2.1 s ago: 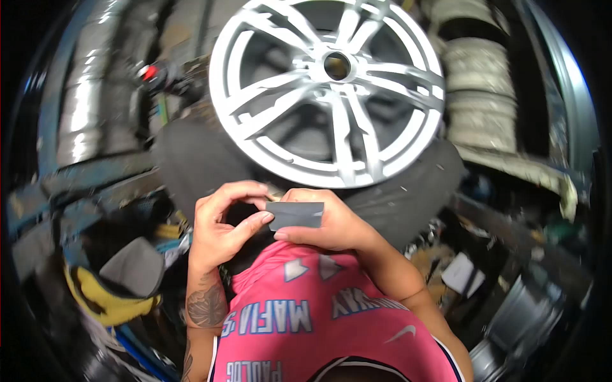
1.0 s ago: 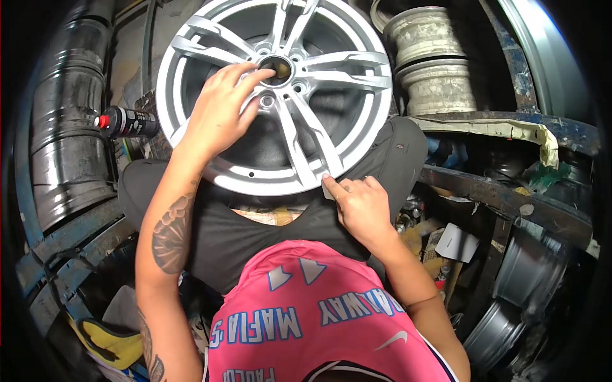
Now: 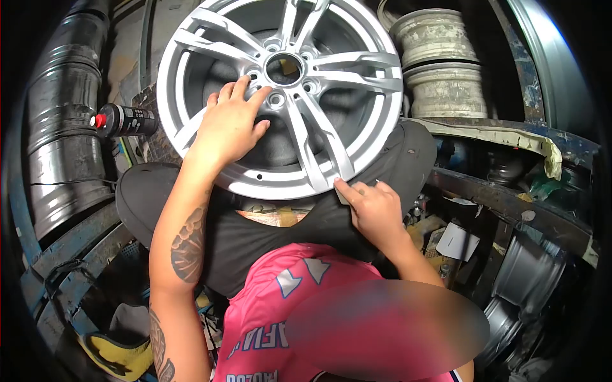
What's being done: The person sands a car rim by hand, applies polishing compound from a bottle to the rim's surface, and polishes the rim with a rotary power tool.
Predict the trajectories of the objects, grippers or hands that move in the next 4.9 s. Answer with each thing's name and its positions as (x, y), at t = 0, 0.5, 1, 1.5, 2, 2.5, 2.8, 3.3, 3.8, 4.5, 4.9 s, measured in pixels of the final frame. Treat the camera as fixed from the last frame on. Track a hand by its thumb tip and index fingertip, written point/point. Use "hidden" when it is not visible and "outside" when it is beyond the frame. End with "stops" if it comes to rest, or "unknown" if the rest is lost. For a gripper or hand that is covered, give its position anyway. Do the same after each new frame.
small gray piece of sandpaper: (341, 195) (341, 197) (337, 193) (340, 196) (381, 179) (372, 177) (376, 176) (300, 200) (279, 198) (253, 196) (247, 202)
left hand: (260, 122)/(267, 86) (261, 123)/(265, 87) (250, 123)/(266, 87) (249, 120)/(263, 88) (262, 173)/(239, 129) (292, 241)/(287, 202) (250, 220)/(231, 179) (298, 248)/(308, 227) (167, 35)/(180, 19) (199, 67)/(204, 53) (181, 70)/(187, 57)
right hand: (356, 200)/(340, 184) (354, 200)/(340, 181) (351, 201)/(339, 182) (350, 201)/(341, 184) (376, 185)/(373, 160) (369, 180)/(368, 159) (367, 177)/(382, 178) (310, 208)/(303, 191) (285, 222)/(280, 195) (266, 216)/(252, 185) (259, 218)/(244, 191)

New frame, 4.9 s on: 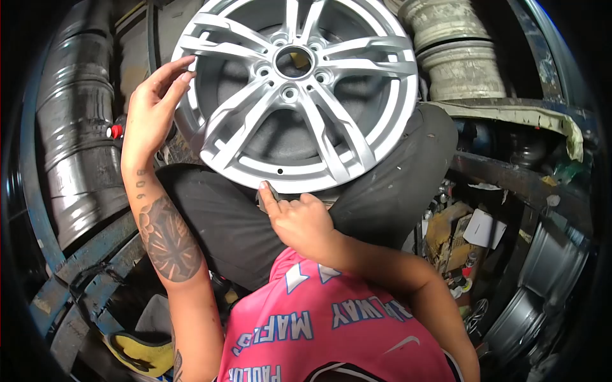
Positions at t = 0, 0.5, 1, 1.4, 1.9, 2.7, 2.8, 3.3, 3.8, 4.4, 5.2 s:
small gray piece of sandpaper: (269, 197) (287, 195) (311, 197) (316, 197) (321, 197) (321, 192) (324, 190) (305, 192) (317, 194) (271, 192) (266, 193)
left hand: (188, 75)/(193, 62) (183, 83)/(186, 69) (175, 92)/(178, 79) (178, 97)/(181, 83) (178, 100)/(180, 85) (199, 98)/(199, 82) (198, 100)/(199, 85) (201, 101)/(203, 84) (203, 106)/(206, 89) (206, 92)/(206, 71) (205, 92)/(208, 72)
right hand: (281, 213)/(265, 186) (306, 214)/(286, 187) (324, 215)/(309, 186) (322, 213)/(307, 185) (337, 215)/(320, 187) (322, 210)/(325, 196) (327, 210)/(322, 188) (313, 213)/(297, 191) (334, 212)/(318, 185) (289, 209)/(274, 187) (287, 210)/(269, 187)

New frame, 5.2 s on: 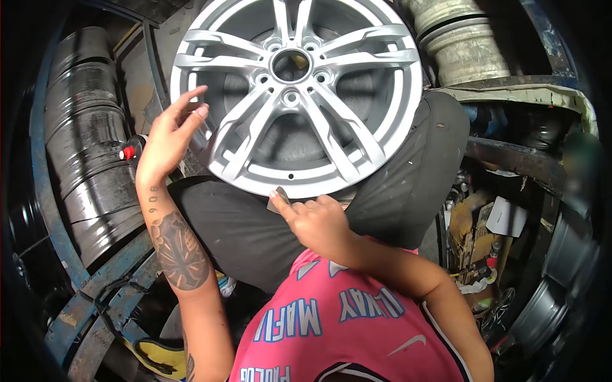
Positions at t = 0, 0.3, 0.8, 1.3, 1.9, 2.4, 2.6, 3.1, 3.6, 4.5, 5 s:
small gray piece of sandpaper: (277, 200) (274, 200) (306, 199) (290, 197) (280, 196) (280, 197) (319, 163) (382, 105) (316, 1) (320, 31) (315, 15)
left hand: (204, 109)/(205, 89) (199, 104)/(200, 87) (201, 108)/(202, 90) (200, 107)/(202, 89) (204, 107)/(205, 88) (205, 99)/(207, 83) (232, 123)/(234, 110) (350, 221)/(339, 184) (323, 219)/(296, 183) (360, 161)/(315, 142) (347, 202)/(326, 161)
right hand: (299, 214)/(279, 194) (293, 214)/(273, 193) (309, 226)/(308, 213) (295, 215)/(284, 199) (290, 213)/(277, 195) (299, 213)/(281, 193) (332, 185)/(312, 160) (376, 134)/(360, 109) (310, 3)/outside (319, 35)/(308, 27) (316, 33)/(306, 24)

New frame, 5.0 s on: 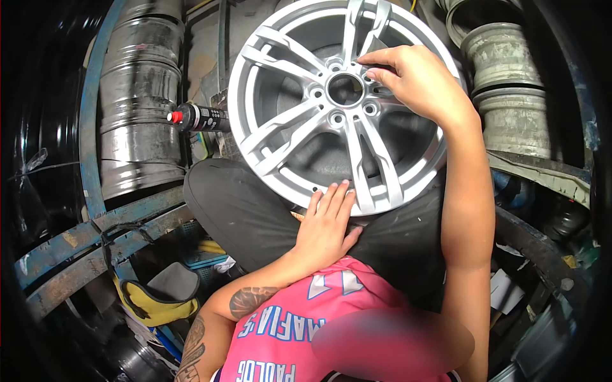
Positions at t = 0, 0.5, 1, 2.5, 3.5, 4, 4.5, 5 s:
small gray piece of sandpaper: (377, 53) (370, 76) (366, 83) (399, 37) (435, 72) (422, 26) (408, 51) (400, 34)
left hand: (356, 229)/(350, 187) (295, 220)/(276, 182) (312, 242)/(301, 202) (311, 141)/(299, 129) (311, 141)/(297, 145) (332, 179)/(326, 161) (279, 100)/(269, 93) (289, 108)/(275, 99)
right hand: (373, 72)/(366, 59) (373, 82)/(367, 67) (370, 91)/(363, 78) (399, 45)/(408, 60) (442, 61)/(437, 76) (421, 20)/(420, 39) (409, 46)/(414, 59) (405, 28)/(392, 46)

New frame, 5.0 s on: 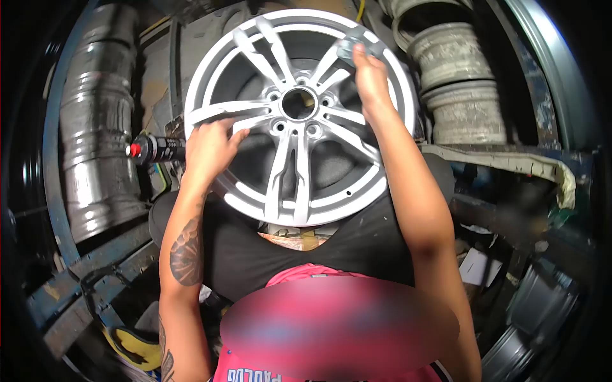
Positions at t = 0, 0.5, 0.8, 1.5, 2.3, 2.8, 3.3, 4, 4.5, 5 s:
small gray piece of sandpaper: (351, 49) (297, 67) (326, 62) (320, 75) (312, 83) (312, 81) (310, 83) (311, 84) (304, 92) (320, 81)
left hand: (247, 132)/(232, 124) (265, 146)/(275, 129) (270, 149)/(281, 133) (283, 156)/(293, 135) (294, 194)/(306, 189) (314, 239)/(318, 208) (338, 225)/(342, 191) (336, 187)/(324, 147) (325, 251)/(321, 217) (256, 226)/(244, 194)
right hand: (356, 43)/(343, 61) (303, 83)/(307, 91) (329, 79)/(338, 88) (321, 88)/(329, 93) (313, 93)/(327, 99) (313, 92)/(323, 96) (312, 93)/(315, 93) (312, 94)/(318, 96) (308, 104)/(321, 105) (319, 91)/(329, 90)

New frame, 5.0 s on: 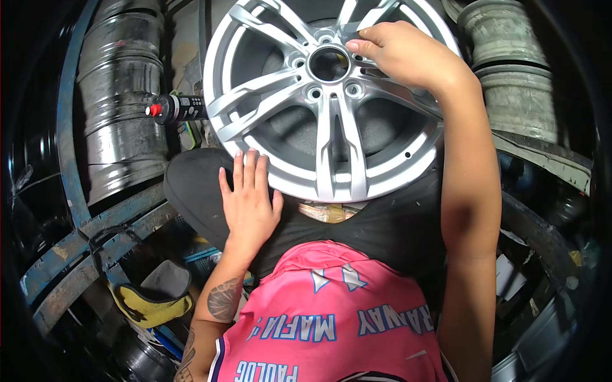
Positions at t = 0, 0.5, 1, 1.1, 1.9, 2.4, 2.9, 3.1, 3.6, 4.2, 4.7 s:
small gray piece of sandpaper: (352, 32) (345, 39) (277, 84) (277, 96) (265, 122) (265, 153) (265, 161) (266, 161) (264, 161) (265, 156) (266, 161)
left hand: (274, 192)/(262, 157) (285, 207)/(275, 170) (287, 202)/(275, 168) (280, 203)/(281, 170) (254, 182)/(247, 150) (217, 203)/(208, 180) (214, 205)/(212, 189) (214, 205)/(212, 189) (214, 203)/(213, 188) (213, 202)/(213, 187) (224, 199)/(217, 178)
right hand: (349, 43)/(364, 45) (348, 52)/(355, 52) (295, 94)/(290, 85) (292, 105)/(285, 93) (287, 130)/(274, 120) (277, 155)/(260, 151) (285, 161)/(263, 160) stops

